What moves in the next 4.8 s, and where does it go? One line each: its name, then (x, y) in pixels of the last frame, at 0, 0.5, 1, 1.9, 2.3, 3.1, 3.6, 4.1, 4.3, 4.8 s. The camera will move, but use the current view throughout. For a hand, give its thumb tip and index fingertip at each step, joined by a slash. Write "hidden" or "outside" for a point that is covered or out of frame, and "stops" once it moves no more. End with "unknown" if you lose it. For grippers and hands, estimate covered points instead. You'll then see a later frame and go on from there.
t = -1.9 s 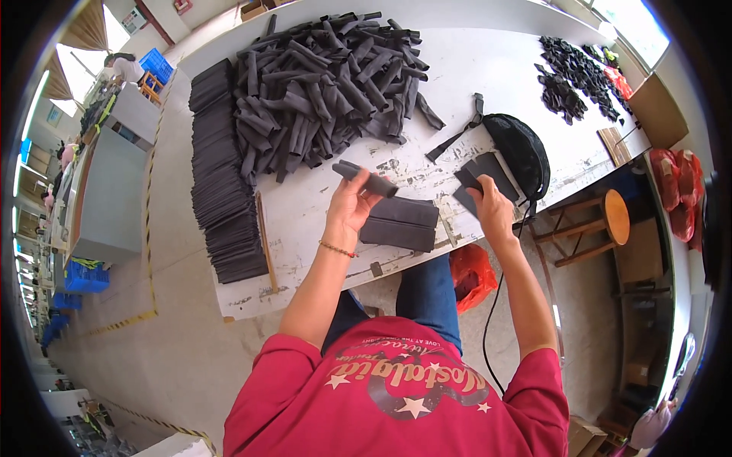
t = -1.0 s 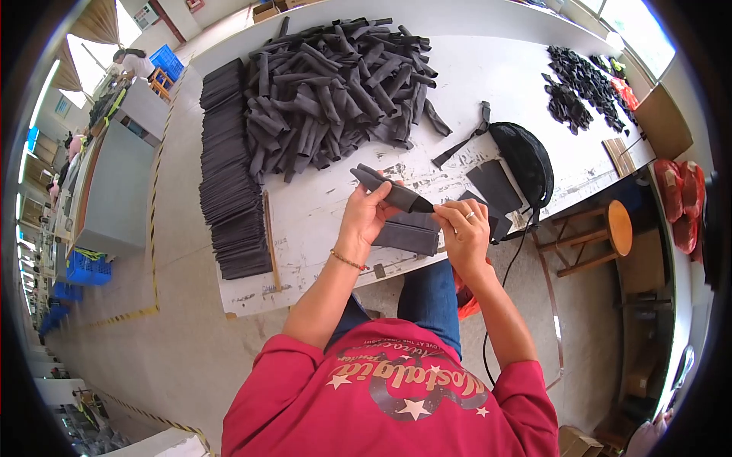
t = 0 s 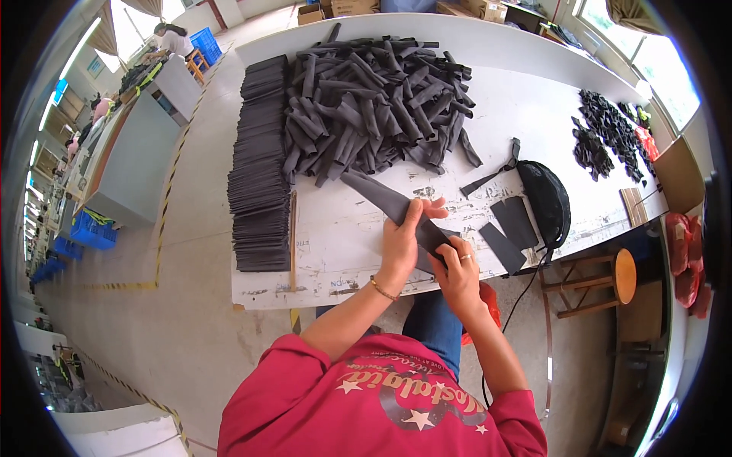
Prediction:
dark gray fabric sleeve: (396, 208) (403, 214) (400, 217) (405, 216) (416, 221) (427, 225) (427, 231) (429, 233) (432, 226) (439, 231)
left hand: (418, 201)/(432, 207) (428, 217)/(444, 220) (410, 205)/(428, 202) (391, 196)/(412, 190) (399, 201)/(419, 198) (402, 213)/(405, 214) (397, 209)/(401, 209) (396, 207)/(398, 210) (405, 201)/(404, 204) (394, 163)/(392, 167)
right hand: (433, 259)/(438, 245) (435, 256)/(439, 242) (436, 251)/(441, 246) (456, 234)/(451, 236) (439, 236)/(442, 236) (454, 236)/(451, 236) (456, 238)/(451, 239) (461, 235)/(455, 238) (463, 229)/(461, 231) (485, 244)/(491, 236)

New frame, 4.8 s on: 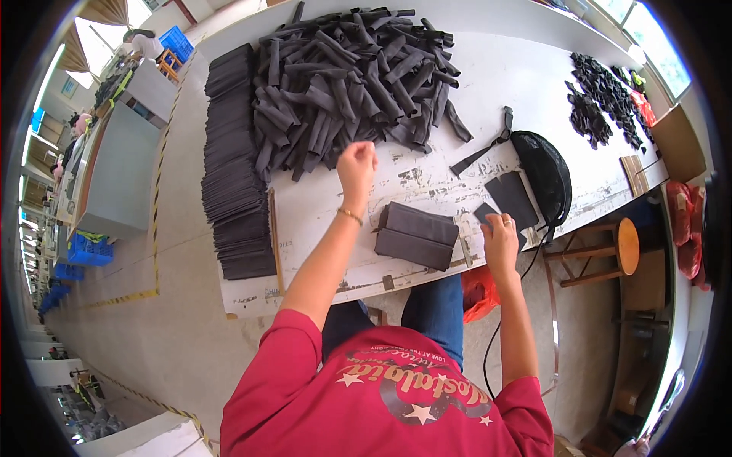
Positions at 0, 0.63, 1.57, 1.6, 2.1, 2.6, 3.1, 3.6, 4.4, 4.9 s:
dark gray fabric sleeve: hidden (424, 129) (465, 200) (465, 199) (471, 194) (459, 176) (455, 190) (443, 188) (430, 201) (427, 201)
flat black insert strip: (499, 225) (498, 226) (491, 205) (492, 204) (542, 178) (505, 220) (497, 227) hidden hidden hidden
left hand: (376, 147)/(374, 151) (423, 127)/(418, 130) (462, 199)/(468, 200) (464, 201)/(469, 201) (471, 198)/(465, 193) (463, 173)/(463, 170) (460, 185)/(463, 183) (465, 186)/(476, 186) (442, 185)/(461, 186) (437, 185)/(456, 184)
right hand: (482, 228)/(488, 218) (486, 241)/(488, 230) (482, 220)/(492, 215) (484, 222)/(493, 216) (527, 194)/(537, 188) (491, 245)/(501, 225) (498, 238)/(501, 224) (467, 240)/(484, 216) (468, 245)/(475, 239) (465, 237)/(469, 235)

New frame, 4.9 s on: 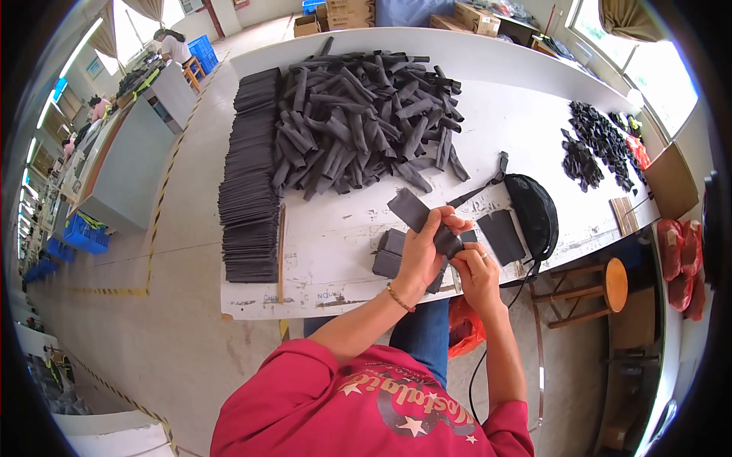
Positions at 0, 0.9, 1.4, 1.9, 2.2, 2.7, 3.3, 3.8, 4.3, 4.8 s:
dark gray fabric sleeve: (424, 222) (416, 220) (429, 236) (419, 234) (416, 248) (429, 254) stops
dark gray fabric sleeve: (413, 177) (413, 177) (413, 177) (413, 177) (413, 177) (420, 176) (435, 223) (440, 199) (429, 208) (421, 217)
flat black insert strip: hidden hidden hidden hidden hidden (469, 262) (476, 266) (482, 265) (452, 255) (473, 257)
left hand: (434, 210)/(450, 211) (416, 205)/(437, 203) (401, 207)/(411, 203) (378, 194)/(389, 193) (384, 181)/(385, 183) (417, 179)/(416, 183) (439, 212)/(430, 205) (443, 206)/(438, 203) (433, 216)/(431, 216) (420, 214)/(423, 211)
right hand: (455, 259)/(460, 257) (442, 249)/(450, 249) (454, 249)/(458, 250) (449, 239)/(450, 241) (446, 253)/(450, 252) (465, 283)/(469, 271) (487, 263)/(489, 254) (469, 263)/(480, 259) (434, 269)/(446, 241) (459, 270)/(465, 253)

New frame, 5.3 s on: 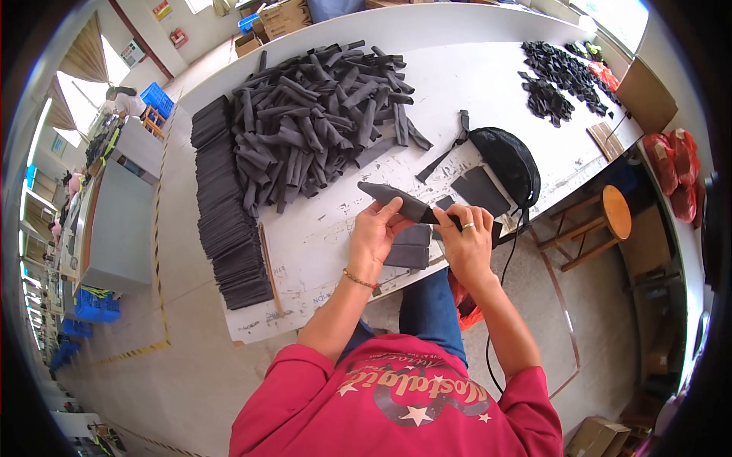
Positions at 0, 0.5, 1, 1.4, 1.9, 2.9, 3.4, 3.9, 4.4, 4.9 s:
dark gray fabric sleeve: (395, 200) (369, 205) (365, 214) (357, 211) (367, 212) (360, 212) (356, 218) (355, 221) (356, 219) (381, 205)
left hand: (398, 200)/(399, 196) (400, 200)/(415, 195) (382, 193)/(400, 191) (391, 203)/(413, 201) (376, 194)/(394, 187) (381, 198)/(398, 190) (349, 188)/(364, 177) (338, 186)/(358, 177) (317, 196)/(337, 177) (297, 197)/(315, 187)
right hand: (440, 229)/(436, 212) (409, 237)/(415, 215) (417, 244)/(419, 232) (405, 235)/(405, 229) (422, 240)/(424, 230) (416, 234)/(420, 232) (412, 242)/(415, 238) (409, 246)/(413, 242) (411, 223)/(413, 225) (417, 221)/(426, 220)

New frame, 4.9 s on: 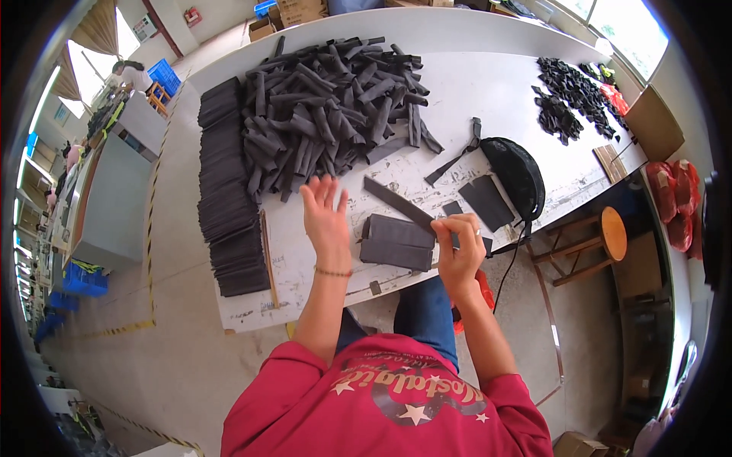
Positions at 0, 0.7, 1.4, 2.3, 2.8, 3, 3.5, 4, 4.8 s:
dark gray fabric sleeve: (401, 205) (403, 225) (430, 231) (425, 235) (426, 237) (421, 235) (390, 226) (377, 244) (358, 240)
left hand: (310, 187)/(328, 179) (378, 200)/(383, 197) (309, 196)/(309, 190) (385, 216)/(396, 219) (392, 215)/(400, 217) (390, 203)/(394, 195) (393, 219)/(402, 207) (387, 204)/(395, 202) (347, 197)/(356, 196)
right hand: (431, 224)/(441, 223) (436, 230)/(435, 228) (458, 231)/(457, 233) (444, 229)/(443, 236) (447, 226)/(446, 219) (432, 237)/(432, 235) (425, 223)/(425, 216) (407, 233)/(407, 234) (400, 244)/(400, 246)

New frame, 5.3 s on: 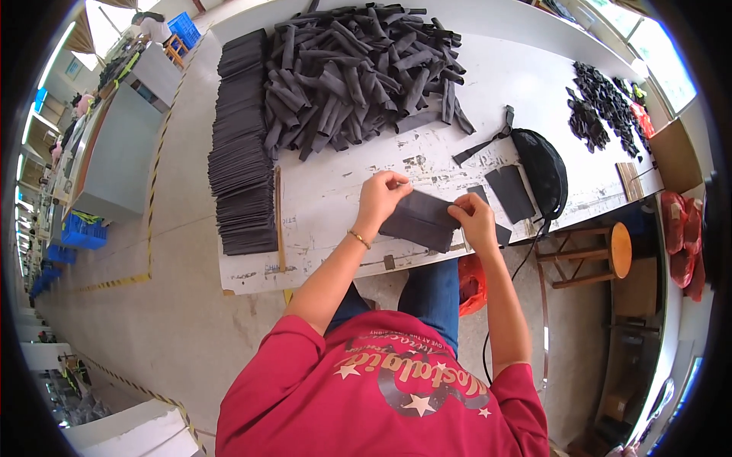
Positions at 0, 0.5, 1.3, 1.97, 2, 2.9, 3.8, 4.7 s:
dark gray fabric sleeve: hidden (342, 122) (378, 147) (396, 164) (398, 166) (414, 174) (400, 182) (405, 185)
flat black insert strip: (495, 233) (484, 223) (492, 223) (461, 209) (461, 208) (472, 202) hidden hidden
left hand: (410, 187)/(404, 184) (347, 127)/(349, 135) (388, 159)/(378, 155) (406, 166)/(408, 161) (407, 168)/(410, 162) (425, 179)/(426, 164) (428, 182)/(447, 187) (417, 173)/(436, 171)
right hand: (451, 209)/(456, 206) (476, 232)/(481, 219) (497, 225)/(494, 213) (447, 219)/(450, 197) (448, 218)/(451, 198) (465, 214)/(465, 196) (434, 230)/(443, 215) (445, 220)/(450, 217)

